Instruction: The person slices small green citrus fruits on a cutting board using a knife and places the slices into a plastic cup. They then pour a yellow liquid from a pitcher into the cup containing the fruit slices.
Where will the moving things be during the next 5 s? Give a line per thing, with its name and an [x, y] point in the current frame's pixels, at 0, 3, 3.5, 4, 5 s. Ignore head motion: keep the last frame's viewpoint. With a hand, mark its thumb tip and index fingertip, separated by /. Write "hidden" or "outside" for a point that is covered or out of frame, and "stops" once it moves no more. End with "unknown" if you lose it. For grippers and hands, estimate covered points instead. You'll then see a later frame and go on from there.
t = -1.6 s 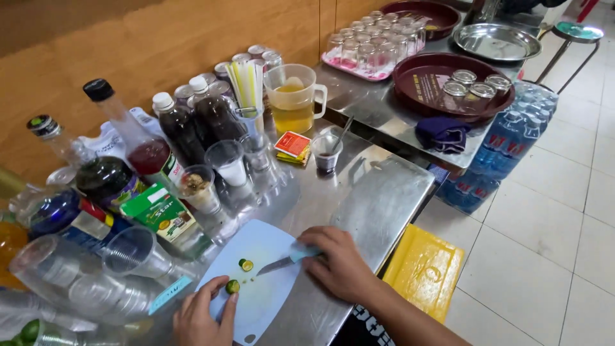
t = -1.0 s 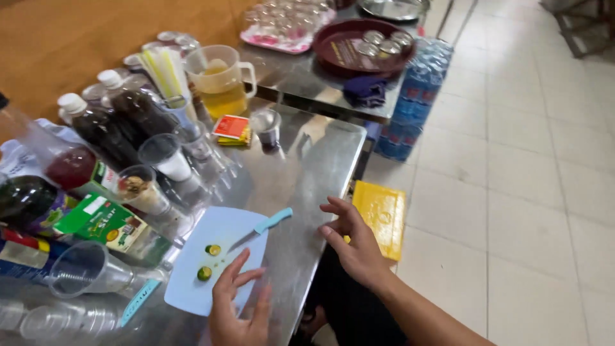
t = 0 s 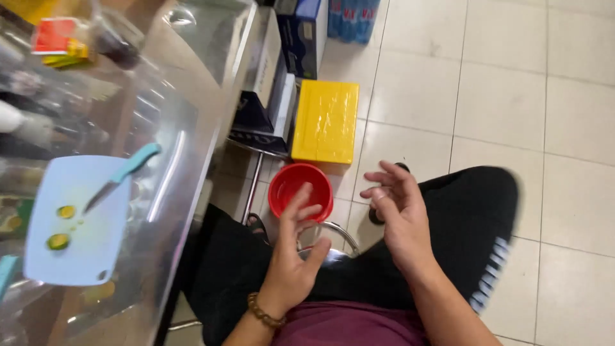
yellow lidded box: [326, 121] [327, 114] [327, 114] [310, 103] [310, 103]
right hand: [377, 191]/[381, 166] [344, 132]/[350, 141] [352, 138]/[369, 144] [305, 77]/[304, 69] [120, 181]/[110, 171]

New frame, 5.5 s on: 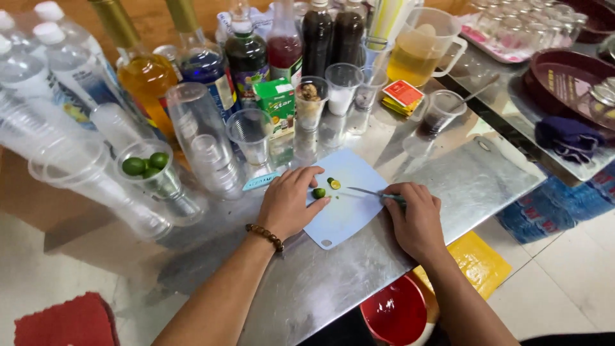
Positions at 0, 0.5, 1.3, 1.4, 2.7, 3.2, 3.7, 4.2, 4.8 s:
knife with light blue handle: [381, 194] [383, 195] [349, 179] [349, 181] [351, 183] [354, 184] [366, 169] [352, 170] [358, 166]
clear plastic cup: [251, 137] [251, 137] [251, 137] [251, 137] [263, 132] [261, 135] [245, 195] [251, 195] [261, 200]
left hand: [323, 201]/[321, 172] [328, 203]/[319, 174] [303, 183]/[294, 157] [288, 157]/[272, 136] [285, 141]/[251, 106] [289, 140]/[234, 105] [277, 197]/[204, 171] [277, 202]/[206, 178] [287, 209]/[221, 174]
right hand: [389, 200]/[386, 195] [388, 200]/[388, 192] [354, 178]/[350, 173] [352, 182]/[348, 176] [357, 189]/[351, 179] [357, 189]/[357, 181] [370, 171]/[367, 164] [352, 175]/[346, 158] [330, 182]/[327, 173]

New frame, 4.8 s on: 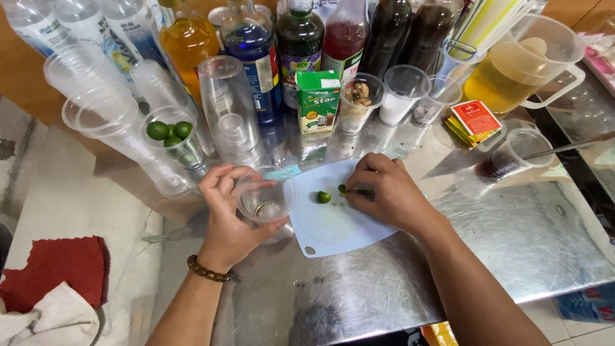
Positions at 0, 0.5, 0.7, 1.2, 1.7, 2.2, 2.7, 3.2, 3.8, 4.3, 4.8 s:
knife with light blue handle: [384, 194] [390, 194] [390, 194] [390, 194] [390, 194] [390, 194] [390, 194] [390, 194] [384, 194] [391, 183] [366, 225]
clear plastic cup: [265, 202] [281, 207] [286, 203] [288, 202] [289, 203] [288, 200] [277, 191] [260, 179] stops
small green citrus fruit: [323, 197] [323, 197] [323, 197] [323, 197] [323, 197] [323, 197] [323, 197] [325, 209] [327, 208] [319, 205] [332, 204]
thin citrus slice: [346, 194] [312, 194] [301, 193] [273, 189] stops
small green citrus end piece: [342, 188] [342, 188] [342, 188] [343, 188] [321, 193] [296, 199] [266, 207] hidden hidden hidden hidden
left hand: [289, 220]/[230, 165] [297, 236]/[255, 169] [293, 234]/[255, 165] [296, 226]/[261, 161] [297, 226]/[266, 162] [294, 227]/[262, 163] [287, 220]/[246, 156] [284, 207]/[224, 153] [329, 228]/[323, 206] [321, 212]/[319, 201] [335, 211]/[332, 198]
right hand: [349, 201]/[349, 189] [317, 201]/[312, 188] [315, 195]/[306, 177] [343, 194]/[345, 182] [339, 196]/[345, 188] [336, 189]/[335, 183] [341, 187]/[334, 169] [335, 220]/[328, 198] [398, 198]/[397, 193] [407, 190]/[399, 184] [366, 245]/[372, 231]

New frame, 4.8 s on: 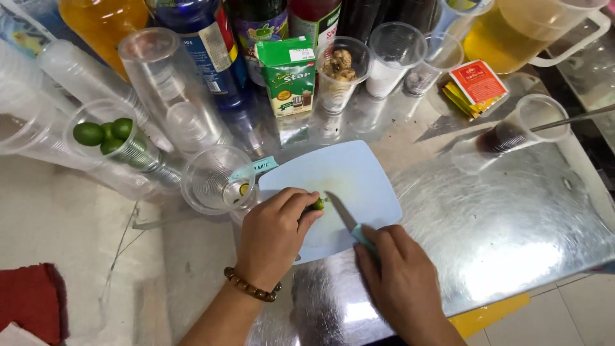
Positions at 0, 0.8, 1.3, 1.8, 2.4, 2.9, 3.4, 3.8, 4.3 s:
knife with light blue handle: [357, 231] [351, 242] [350, 254] [351, 256] [371, 232] [285, 198] [327, 179] [375, 255] [351, 262]
small green citrus fruit: [317, 204] [315, 214] [317, 215] [317, 217] [307, 201] [301, 204] [301, 206] [316, 230] [319, 228]
left hand: [321, 213]/[317, 198] [316, 225]/[314, 208] [319, 226]/[316, 208] [318, 227]/[316, 212] [306, 212]/[307, 193] [304, 215]/[302, 197] [302, 220]/[304, 199] [320, 240]/[318, 226] [321, 239]/[319, 226]
right hand: [358, 248]/[365, 231] [357, 259]/[356, 238] [354, 275]/[356, 252] [357, 277]/[355, 253] [381, 250]/[376, 230] [306, 214]/[294, 187] [356, 185]/[345, 162] [387, 274]/[384, 252] [361, 276]/[360, 265]

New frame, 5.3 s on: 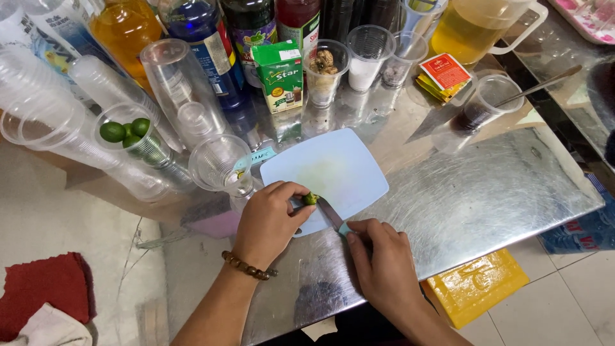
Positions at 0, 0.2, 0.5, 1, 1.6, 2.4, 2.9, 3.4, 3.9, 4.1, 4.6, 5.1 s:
knife with light blue handle: [342, 228] [347, 221] [313, 190] [279, 154] [339, 207] [348, 204] [340, 214] [335, 206] [338, 208] [338, 209] [334, 204] [335, 203]
small green citrus fruit: [309, 199] [302, 193] [304, 199] [305, 197] [315, 193] [317, 189] [317, 192] [320, 193] stops
left hand: [312, 209]/[308, 195] [305, 203]/[300, 191] [313, 207]/[308, 201] [307, 204]/[304, 198] [320, 202]/[310, 192] [320, 195]/[314, 184] [322, 196]/[317, 189] [320, 196]/[321, 188] [323, 197]/[321, 190] [322, 197]/[321, 189] [323, 200]/[319, 191] [322, 192]/[320, 192]
right hand: [351, 237]/[351, 231] [357, 229]/[353, 226] [326, 195]/[322, 189] [291, 164]/[285, 151] [347, 218]/[344, 205] [354, 219]/[349, 198] [342, 229]/[341, 210] [341, 230]/[337, 208] [342, 227]/[340, 210] [341, 231]/[340, 213] [338, 225]/[337, 207] [343, 229]/[339, 206]

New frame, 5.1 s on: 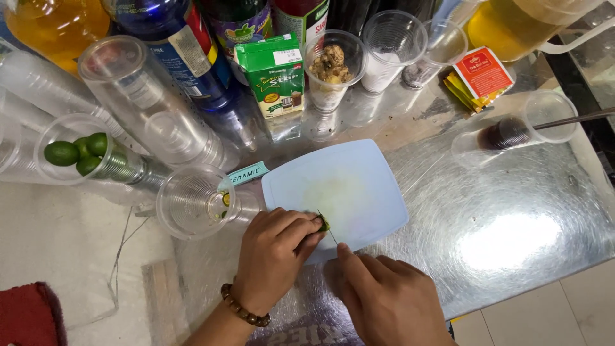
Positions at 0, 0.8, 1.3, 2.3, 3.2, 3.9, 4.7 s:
knife with light blue handle: [336, 242] [330, 230] [331, 227] [335, 238] [336, 243] [339, 251] [385, 238]
small green citrus fruit: [322, 224] [321, 225] [324, 225] [323, 226] [323, 226] [323, 224] [311, 213]
left hand: [323, 229]/[319, 229] [328, 232]/[321, 228] [327, 232]/[321, 228] [326, 235]/[320, 228] [326, 236]/[319, 227] [325, 235]/[316, 227] [318, 231]/[316, 208]
right hand: [345, 274]/[341, 247] [333, 258]/[334, 233] [342, 253]/[334, 233] [339, 266]/[338, 241] [342, 267]/[341, 246] [345, 277]/[345, 256] [394, 256]/[388, 229]

